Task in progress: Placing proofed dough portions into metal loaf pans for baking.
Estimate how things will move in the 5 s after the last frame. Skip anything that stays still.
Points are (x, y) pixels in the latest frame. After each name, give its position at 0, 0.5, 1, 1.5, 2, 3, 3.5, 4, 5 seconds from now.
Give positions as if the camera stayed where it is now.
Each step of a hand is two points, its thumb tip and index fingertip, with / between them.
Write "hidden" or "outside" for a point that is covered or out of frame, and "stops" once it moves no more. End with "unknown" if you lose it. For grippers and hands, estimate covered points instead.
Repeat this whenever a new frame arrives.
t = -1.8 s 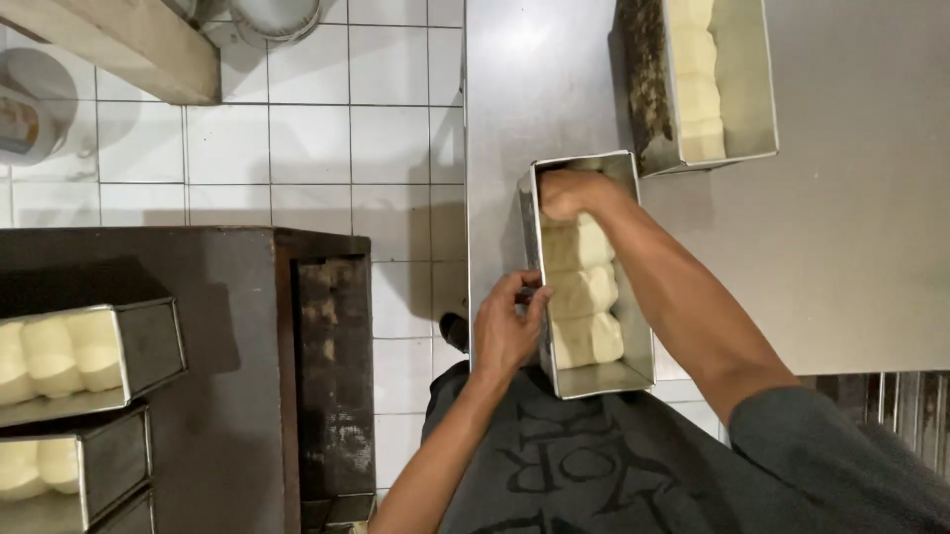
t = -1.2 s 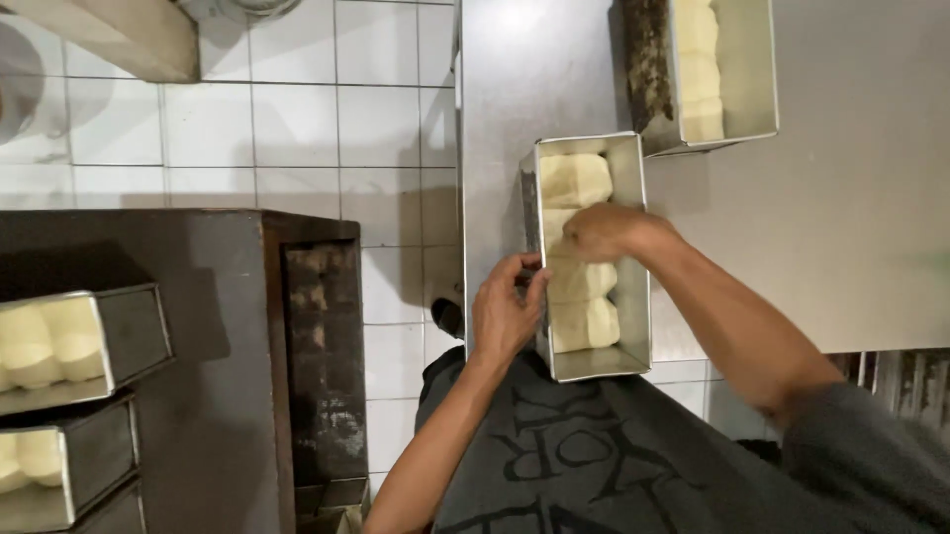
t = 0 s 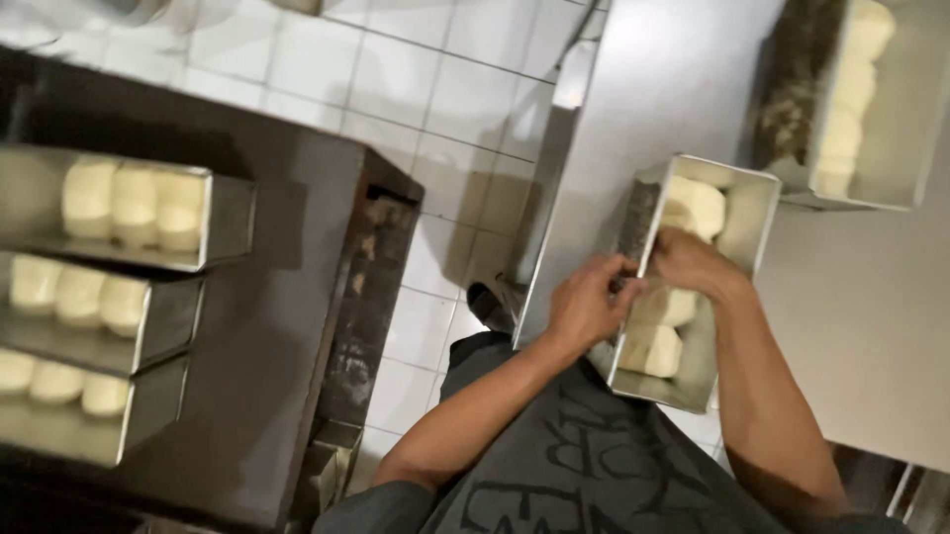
metal loaf pan with dough: (689, 282) (697, 290) (681, 291) (676, 299) (716, 304) (707, 293) (713, 300) (714, 292) (714, 289)
left hand: (640, 279)/(628, 265) (655, 282)/(656, 241) (725, 281)/(757, 268) (660, 253)/(661, 227) (666, 335)/(655, 317) (656, 320)/(645, 303) stops
right hand: (636, 264)/(630, 255) (682, 211)/(680, 215) (762, 331)/(746, 335) (782, 343)/(766, 340) (788, 268)/(771, 267) (674, 245)/(668, 245) (673, 279)/(675, 286) (663, 369)/(668, 375) (656, 247)/(652, 244)

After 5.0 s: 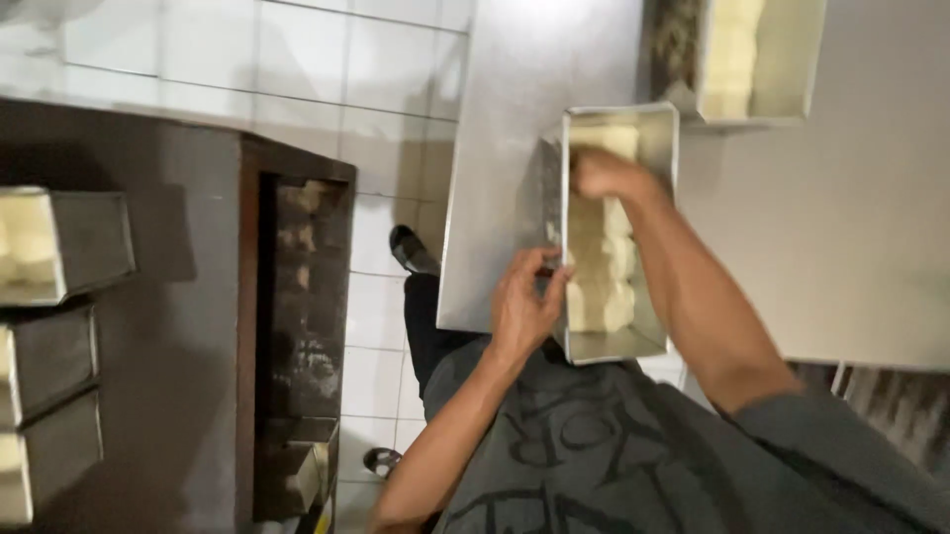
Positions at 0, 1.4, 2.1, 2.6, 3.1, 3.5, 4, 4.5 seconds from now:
metal loaf pan with dough: (613, 234) (581, 230) (611, 237) (607, 232) (607, 234) (611, 235) (606, 221) (608, 222)
left hand: (565, 275)/(552, 260) (585, 181)/(600, 171) (561, 271)/(553, 251) (558, 271)/(550, 253) (558, 269)/(549, 250) (561, 273)/(552, 254) (571, 273)/(557, 256) (570, 272)/(556, 255)
right hand: (575, 195)/(573, 193) (627, 277)/(614, 282) (584, 192)/(573, 187) (576, 151)/(567, 159) (561, 233)/(564, 229) (570, 283)/(575, 284) (591, 317)/(590, 315) (560, 257)/(560, 253)

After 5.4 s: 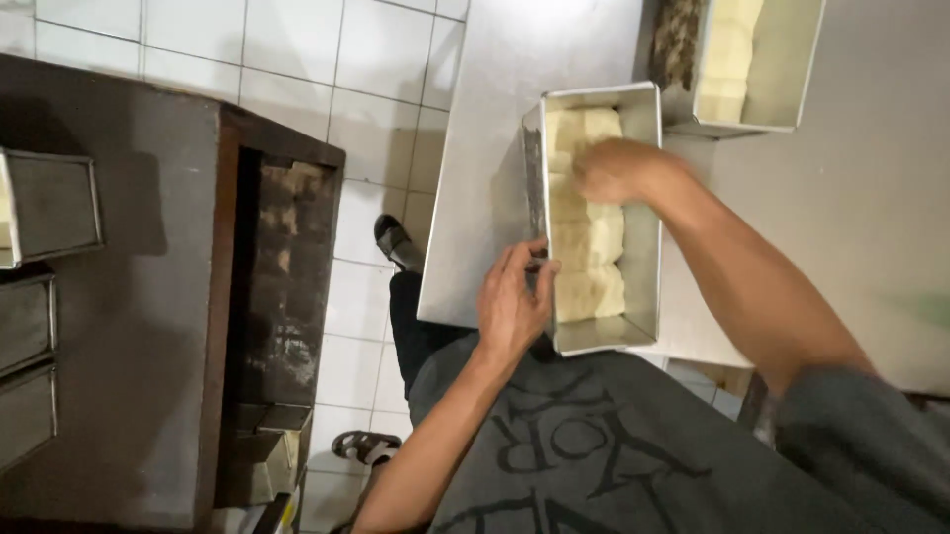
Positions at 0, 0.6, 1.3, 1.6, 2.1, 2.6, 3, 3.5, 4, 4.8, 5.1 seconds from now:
metal loaf pan with dough: (597, 220) (615, 222) (632, 229) (624, 219) (622, 227) (624, 238) (623, 233) (606, 237) (617, 228) (614, 216) (620, 216)
left hand: (554, 264)/(544, 244) (569, 265)/(558, 247) (580, 267)/(567, 251) (577, 262)/(566, 247) (574, 269)/(561, 252) (583, 264)/(583, 220) (653, 232)/(690, 219) (573, 196)/(573, 185) (565, 243)/(552, 236) (557, 244)/(546, 239) (563, 239)/(552, 231)
right hand: (578, 187)/(590, 188) (593, 297)/(596, 298) (563, 323)/(557, 320) (554, 269)/(545, 262) (588, 183)/(575, 175) (621, 152)/(620, 160) (759, 237)/(741, 246) (727, 254)/(708, 256) (671, 180)/(653, 182) (563, 155)/(558, 164) (579, 171)/(573, 180)

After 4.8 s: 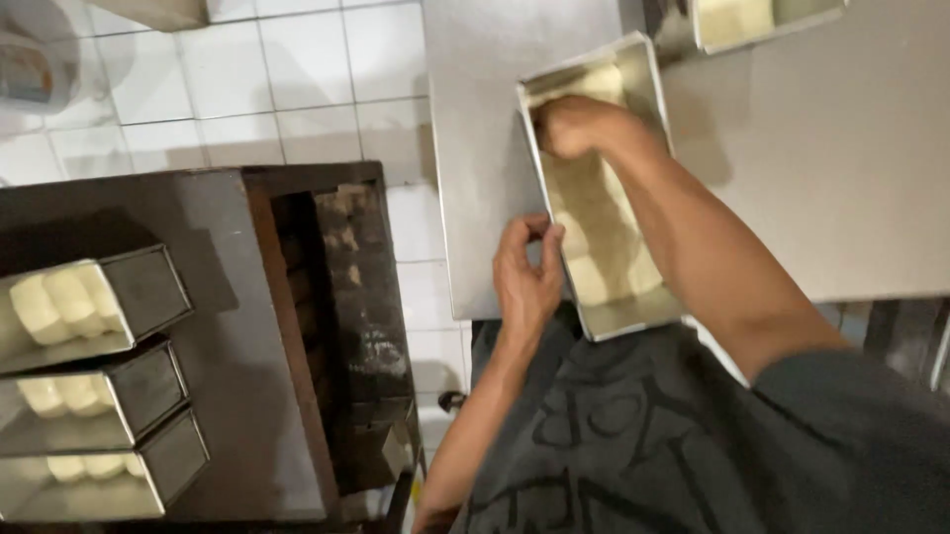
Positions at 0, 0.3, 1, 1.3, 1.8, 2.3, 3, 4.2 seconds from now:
metal loaf pan with dough: (606, 187) (610, 186) (604, 198) (606, 208) (607, 190) stops
right hand: (548, 129)/(549, 137) (564, 144)/(563, 153) (566, 129)/(569, 130) (589, 155)/(594, 157) (599, 234)/(608, 232) (620, 300)/(623, 301) (570, 228)/(567, 223) (582, 159)/(592, 158)

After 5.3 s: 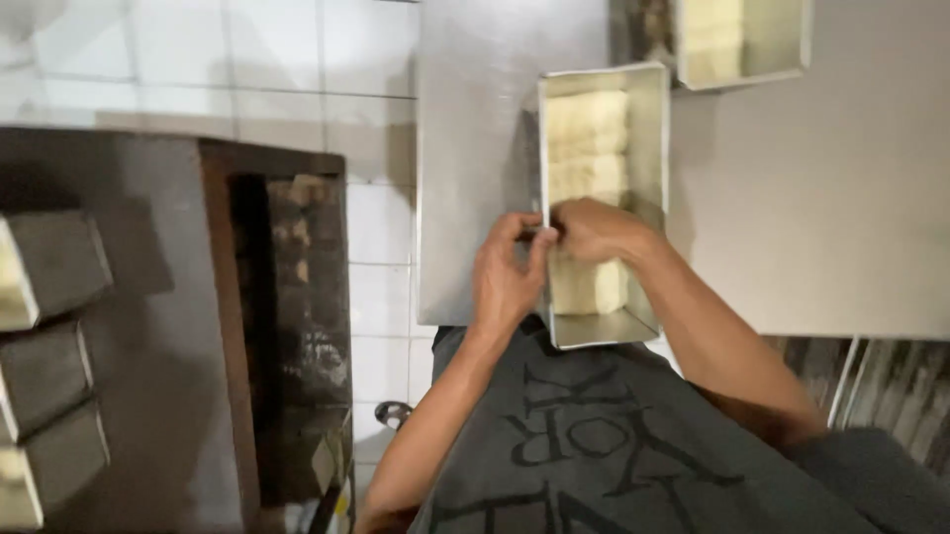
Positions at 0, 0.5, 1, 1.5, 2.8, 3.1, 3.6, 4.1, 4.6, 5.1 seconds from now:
metal loaf pan with dough: (601, 206) (603, 199) (598, 198) (570, 208) (762, 250) (895, 233) (937, 220) (942, 231) (934, 229) (945, 222)
left hand: (548, 223)/(535, 216) (547, 220)/(536, 210) (615, 190)/(668, 162) (546, 159)/(564, 137) (718, 249)/(710, 228) (844, 243)/(833, 223) (885, 243)/(883, 224) (890, 248)/(882, 225) (876, 247)/(869, 224) (882, 245)/(875, 224)
right hand: (552, 236)/(547, 231) (557, 159)/(548, 156) (714, 170)/(697, 186) (680, 233)/(664, 238) (736, 245)/(726, 250) (916, 245)/(895, 249) (856, 157)/(839, 158) (848, 191)/(832, 199) (808, 273)/(809, 279) (787, 318)/(778, 311)

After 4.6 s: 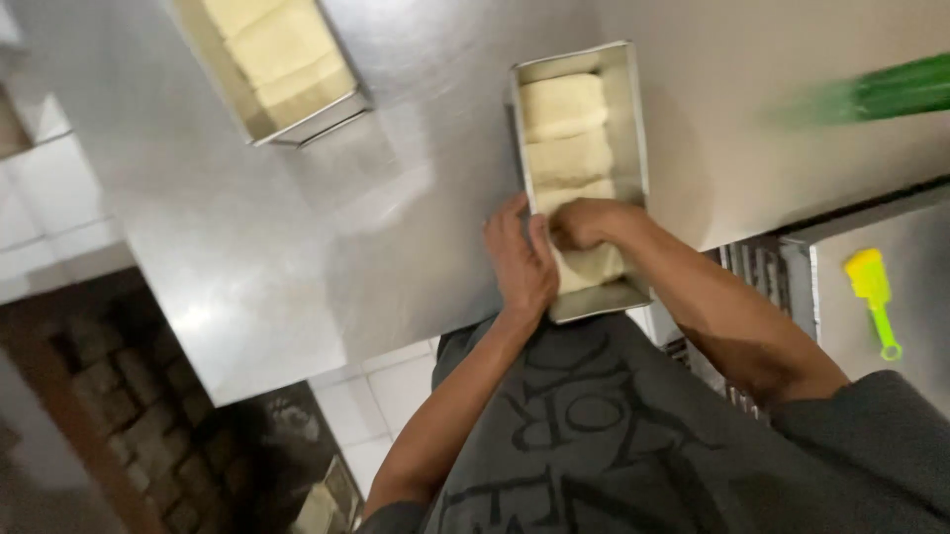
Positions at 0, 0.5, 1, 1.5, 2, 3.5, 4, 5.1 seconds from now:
metal loaf pan with dough: (580, 182) (584, 174) (586, 182) (583, 180) (585, 181) (578, 177) (561, 177) (564, 178)
left hand: (536, 217)/(525, 196) (537, 214)/(526, 195) (539, 215)/(528, 194) (538, 217)/(527, 196) (541, 216)/(529, 197) (530, 202)/(519, 183) (511, 199)/(502, 182) (519, 200)/(510, 182)
right hand: (556, 240)/(568, 244) (561, 287)/(560, 281) (546, 216)/(543, 210) (530, 134)/(532, 132) (540, 151)/(541, 150) (575, 147)/(570, 153) (528, 132)/(528, 136) (563, 162)/(571, 154)

